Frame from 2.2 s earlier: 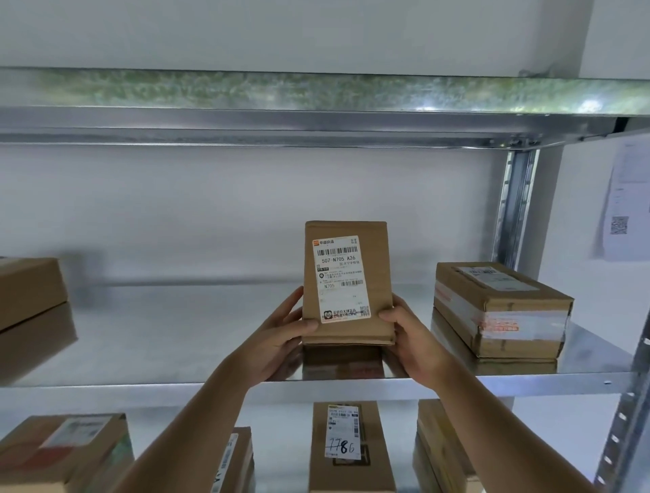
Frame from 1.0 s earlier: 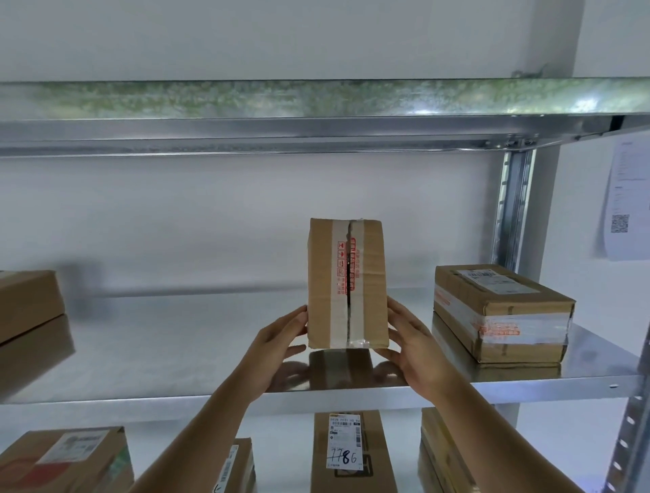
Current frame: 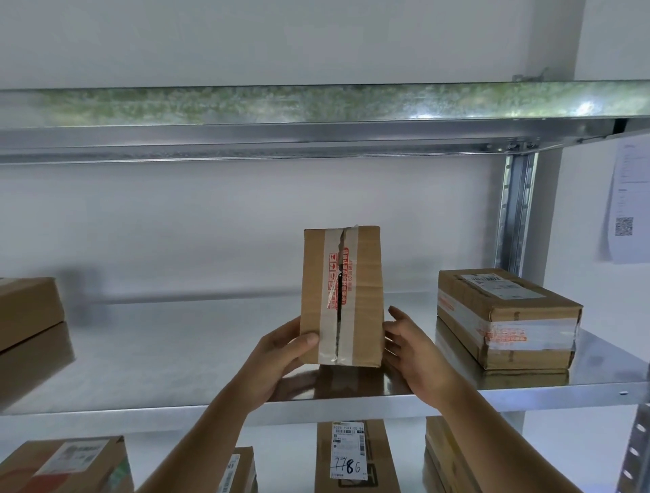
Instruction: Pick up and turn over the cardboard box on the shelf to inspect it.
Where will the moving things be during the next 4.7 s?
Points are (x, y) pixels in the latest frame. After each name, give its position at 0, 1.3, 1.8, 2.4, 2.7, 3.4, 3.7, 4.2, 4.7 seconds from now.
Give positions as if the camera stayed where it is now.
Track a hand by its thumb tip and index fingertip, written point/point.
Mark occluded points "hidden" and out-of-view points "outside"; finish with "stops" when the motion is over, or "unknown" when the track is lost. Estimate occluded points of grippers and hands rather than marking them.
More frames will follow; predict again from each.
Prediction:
left hand: (315, 335)/(322, 316) (291, 326)/(303, 310) (307, 332)/(310, 310) (301, 324)/(310, 306) (303, 323)/(312, 305) (307, 318)/(311, 302) (302, 316)/(310, 303) (302, 318)/(307, 299) (300, 319)/(307, 298)
right hand: (381, 325)/(381, 308) (392, 331)/(377, 308) (381, 320)/(375, 312) (383, 322)/(371, 302) (380, 323)/(369, 301) (382, 321)/(370, 310) (378, 316)/(369, 306) (374, 322)/(366, 309) (374, 329)/(367, 315)

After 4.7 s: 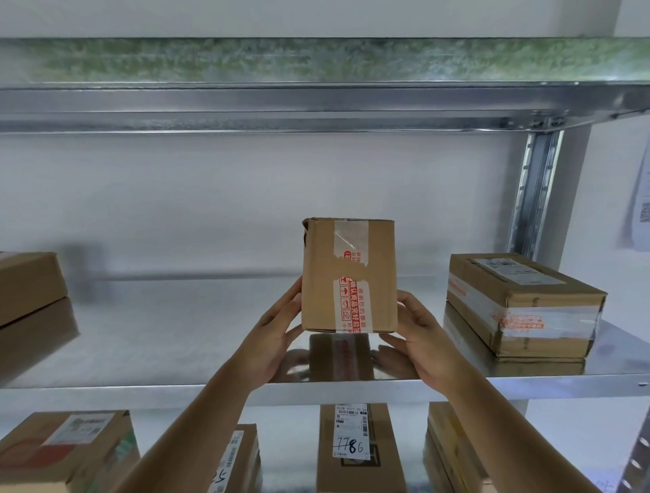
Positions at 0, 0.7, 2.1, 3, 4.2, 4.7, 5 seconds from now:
cardboard box with torn white and red tape: (349, 275) (344, 268) (358, 277) (354, 304) (357, 310) stops
left hand: (306, 300)/(314, 279) (298, 292)/(313, 280) (308, 254)/(327, 260) (305, 307)/(314, 307) (336, 273)/(318, 308) (339, 283)/(325, 302) (339, 286)/(327, 302)
right hand: (383, 313)/(376, 298) (382, 301)/(373, 287) (399, 260)/(384, 265) (362, 269)/(356, 269) (369, 278)/(380, 293) (369, 288)/(380, 297) (369, 290)/(379, 298)

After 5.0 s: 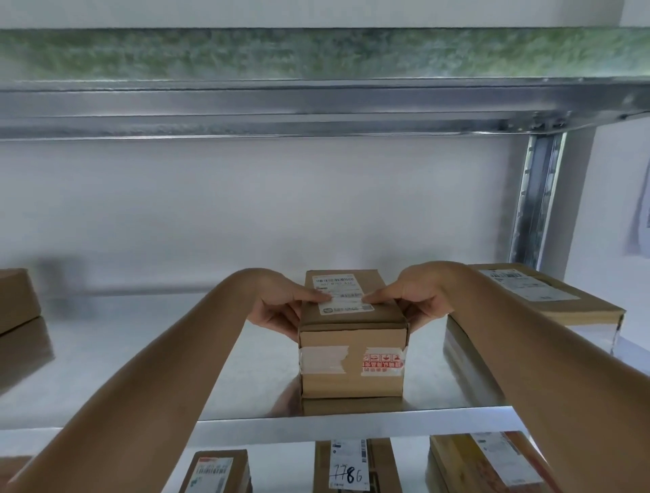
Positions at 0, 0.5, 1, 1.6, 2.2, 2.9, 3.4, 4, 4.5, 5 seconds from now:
cardboard box with torn white and red tape: (352, 334) (351, 330) (364, 330) (360, 332) (359, 334) (363, 322) (362, 338) (359, 339) (360, 340) (361, 334)
left hand: (332, 304)/(320, 320) (327, 291)/(320, 315) (322, 286)/(319, 316) (338, 285)/(321, 312) (338, 292)/(328, 306) (309, 303)/(306, 287) (344, 285)/(318, 317) (342, 305)/(323, 319) (340, 311)/(326, 316) (327, 297)/(321, 315)
right hand: (365, 308)/(376, 315) (377, 279)/(380, 314) (382, 277)/(383, 283) (372, 291)/(385, 308) (371, 291)/(380, 303) (387, 286)/(399, 311) (376, 298)/(394, 307) (373, 306)/(392, 321) (376, 310)/(389, 318) (392, 280)/(389, 319)

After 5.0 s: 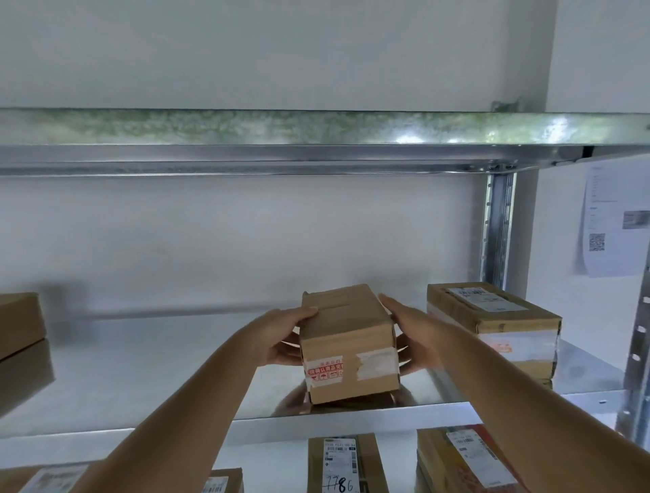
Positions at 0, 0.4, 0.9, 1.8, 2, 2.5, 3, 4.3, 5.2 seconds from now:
cardboard box with torn white and red tape: (349, 344) (353, 336) (337, 344) (336, 345) (336, 344) (340, 308) (341, 330) stops
left hand: (319, 312)/(314, 329) (311, 319)/(318, 312) (321, 302)/(307, 326) (323, 306)/(314, 322) (323, 299)/(311, 322) (293, 274)/(305, 303) (303, 268)/(305, 308) (326, 281)/(313, 305) (286, 324)/(295, 337)
right hand: (374, 296)/(373, 331) (366, 292)/(379, 303) (347, 307)/(362, 315) (349, 307)/(361, 315) (349, 300)/(361, 315) (359, 312)/(359, 300) (376, 296)/(370, 309) (354, 276)/(362, 292) (381, 324)/(367, 341)

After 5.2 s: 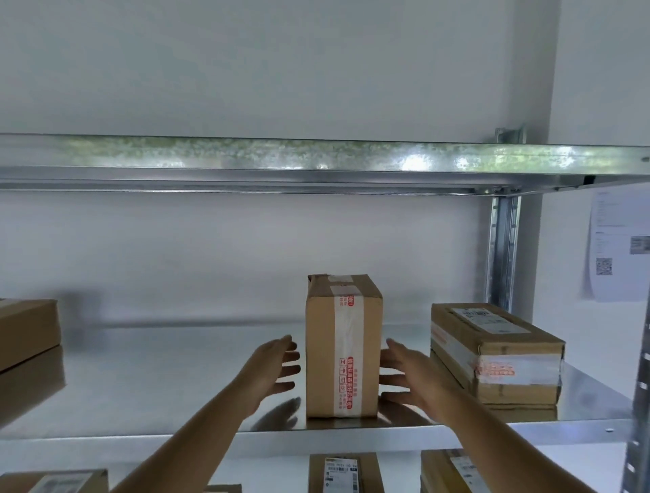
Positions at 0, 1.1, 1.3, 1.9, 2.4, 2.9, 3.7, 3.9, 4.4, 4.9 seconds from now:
cardboard box with torn white and red tape: (343, 347) (343, 315) (341, 338) (339, 343) (339, 346) (338, 343) (354, 312) (352, 303) (340, 339) (340, 354)
left hand: (291, 339)/(300, 352) (313, 261)/(318, 297) (318, 272)/(311, 312) (326, 284)/(306, 319) (326, 296)/(313, 319) (326, 285)/(309, 320) (305, 264)/(318, 311) (298, 271)/(318, 316) (302, 325)/(310, 346) (297, 348)/(303, 359)
right hand: (384, 342)/(370, 359) (370, 262)/(369, 298) (367, 277)/(373, 316) (352, 285)/(367, 316) (349, 293)/(363, 316) (354, 278)/(367, 316) (385, 273)/(372, 293) (382, 257)/(370, 290) (355, 326)/(348, 304) (352, 334)/(354, 305)

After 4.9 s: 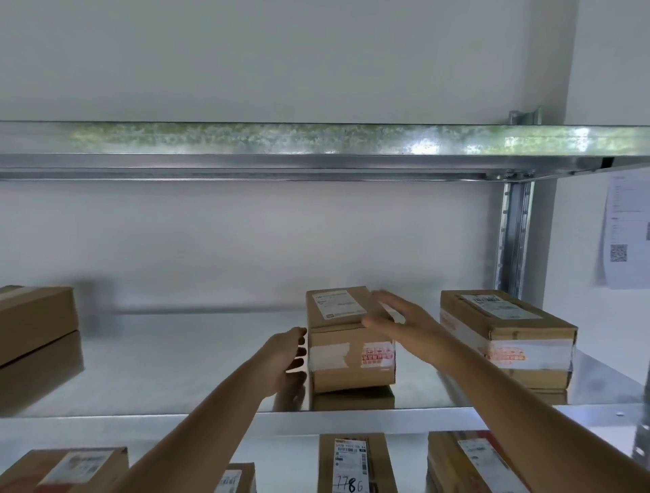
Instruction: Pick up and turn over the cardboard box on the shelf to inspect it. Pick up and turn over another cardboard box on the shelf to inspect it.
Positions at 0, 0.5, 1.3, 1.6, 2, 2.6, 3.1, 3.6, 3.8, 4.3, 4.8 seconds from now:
cardboard box with black print and white tape band: (509, 336) (509, 336) (509, 336) (509, 336) (509, 336) (509, 336) (507, 321) (505, 309) (506, 312) (509, 312) (503, 305)
left hand: (308, 334)/(314, 344) (314, 333)/(333, 340) (314, 339)/(331, 349) (306, 312)/(311, 322) (408, 301)/(386, 283) (457, 307)/(434, 286) (483, 314)/(484, 326) (479, 350)/(476, 325) (482, 354)/(483, 326) (505, 356)/(493, 322) (498, 355)/(482, 321)
right hand: (363, 319)/(365, 291) (397, 323)/(375, 336) (395, 327)/(376, 341) (408, 313)/(396, 336) (481, 309)/(469, 304) (585, 300)/(585, 325) (552, 316)/(528, 334) (554, 339)/(535, 316) (556, 347)/(538, 321) (553, 345)/(540, 320) (563, 328)/(541, 312)

